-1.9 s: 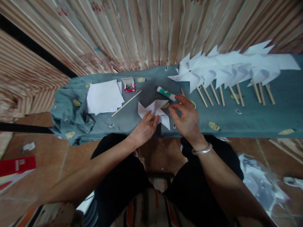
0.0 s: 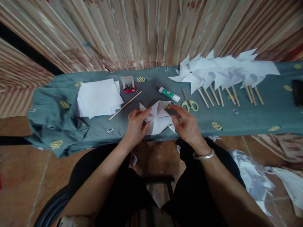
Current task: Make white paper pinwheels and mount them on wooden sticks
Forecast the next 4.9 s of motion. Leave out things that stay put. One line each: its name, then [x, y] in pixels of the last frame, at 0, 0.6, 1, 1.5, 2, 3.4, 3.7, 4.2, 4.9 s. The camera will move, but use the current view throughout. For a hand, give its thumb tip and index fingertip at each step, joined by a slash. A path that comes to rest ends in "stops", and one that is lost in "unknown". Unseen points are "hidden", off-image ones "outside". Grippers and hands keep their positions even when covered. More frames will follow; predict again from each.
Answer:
white paper pinwheel: [156, 117] [154, 116] [158, 112] [156, 116] [157, 117] [154, 118] [153, 117] [152, 117] [109, 87]
left hand: [148, 120]/[152, 109] [142, 114]/[137, 100] [139, 109]/[139, 109] [150, 112]/[154, 109] [156, 118]/[155, 112] [156, 120]/[154, 114] [157, 118]/[155, 114] [156, 118]/[154, 113] [112, 91]/[108, 89]
right hand: [174, 117]/[169, 107] [165, 121]/[164, 120] [172, 115]/[171, 113] [168, 120]/[164, 120] [160, 120]/[159, 121] [157, 119]/[155, 109] [157, 118]/[154, 104] [155, 119]/[153, 105] [173, 102]/[176, 92]

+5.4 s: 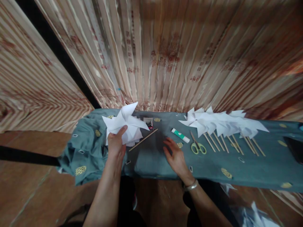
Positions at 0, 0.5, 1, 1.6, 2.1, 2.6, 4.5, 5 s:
right hand: [165, 147]/[162, 142] [153, 127]/[150, 127] [149, 123]/[148, 124] [149, 123]/[148, 124] [149, 123]/[148, 124] [147, 123]/[147, 125] [145, 125]/[146, 125] unknown

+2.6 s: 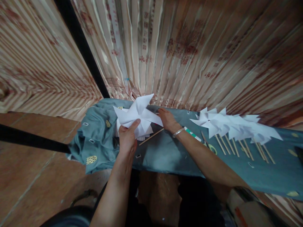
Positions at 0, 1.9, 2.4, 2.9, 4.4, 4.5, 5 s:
white paper pinwheel: [139, 117] [140, 117] [140, 117] [140, 117] [176, 123] stops
left hand: [142, 119]/[136, 113] [143, 119]/[137, 113] [143, 119]/[136, 113] [142, 120]/[136, 113] [179, 125]/[174, 124] stops

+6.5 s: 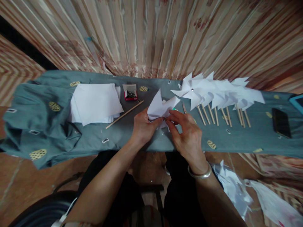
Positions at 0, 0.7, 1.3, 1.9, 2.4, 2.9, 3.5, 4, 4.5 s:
white paper pinwheel: [161, 111] [161, 112] [160, 112] [158, 114] [158, 115] [157, 115] [158, 116] [159, 117] [160, 121]
small metal thumbtack: [165, 119] [165, 120] [165, 121] [163, 121] [161, 121] [160, 120] [161, 121] stops
left hand: [163, 118]/[162, 110] [160, 120]/[162, 113] [161, 122]/[162, 113] [160, 123]/[159, 115] [159, 122]/[158, 114] [159, 121]/[156, 115] [160, 122]/[157, 118] [159, 122]/[156, 120] [159, 123]/[158, 121]
right hand: [170, 121]/[167, 112] [169, 122]/[166, 114] [168, 122]/[166, 115] [166, 123]/[166, 113] [165, 122]/[181, 99] [163, 122]/[179, 104] [162, 122]/[164, 122] stops

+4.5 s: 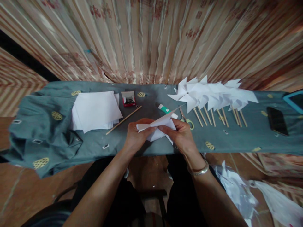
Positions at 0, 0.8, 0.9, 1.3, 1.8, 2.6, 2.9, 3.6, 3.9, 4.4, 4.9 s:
right hand: [158, 127]/[160, 127] [158, 128]/[159, 127] [158, 129]/[159, 126] [158, 128]/[158, 127] [157, 128]/[157, 126] [156, 128]/[156, 126] stops

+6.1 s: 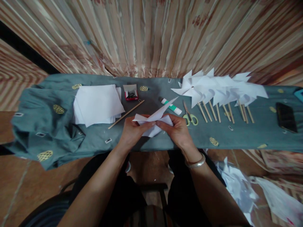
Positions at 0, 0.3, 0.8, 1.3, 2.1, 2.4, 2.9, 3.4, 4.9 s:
white paper pinwheel: [155, 121] [154, 121] [154, 121] [154, 124] [162, 136] [167, 135] [172, 145] [176, 146] [178, 146]
wooden stick: [126, 114] [126, 114] [126, 114] [126, 114] [126, 116] [142, 116] [143, 136] [147, 136] [151, 137]
left hand: [156, 123]/[152, 120] [155, 121]/[151, 119] [155, 124]/[151, 120] [156, 129]/[152, 126] [134, 108]/[138, 107] [147, 113]/[150, 111] [160, 134]/[162, 132] [163, 135]/[164, 133] [167, 136]/[169, 135]
right hand: [155, 122]/[157, 123] [155, 125]/[156, 124] [155, 124]/[157, 125] [155, 127]/[157, 129] [167, 139]/[167, 141] [175, 139]/[172, 140] [186, 150]/[180, 141] [193, 153]/[182, 139] [187, 150]/[185, 138]

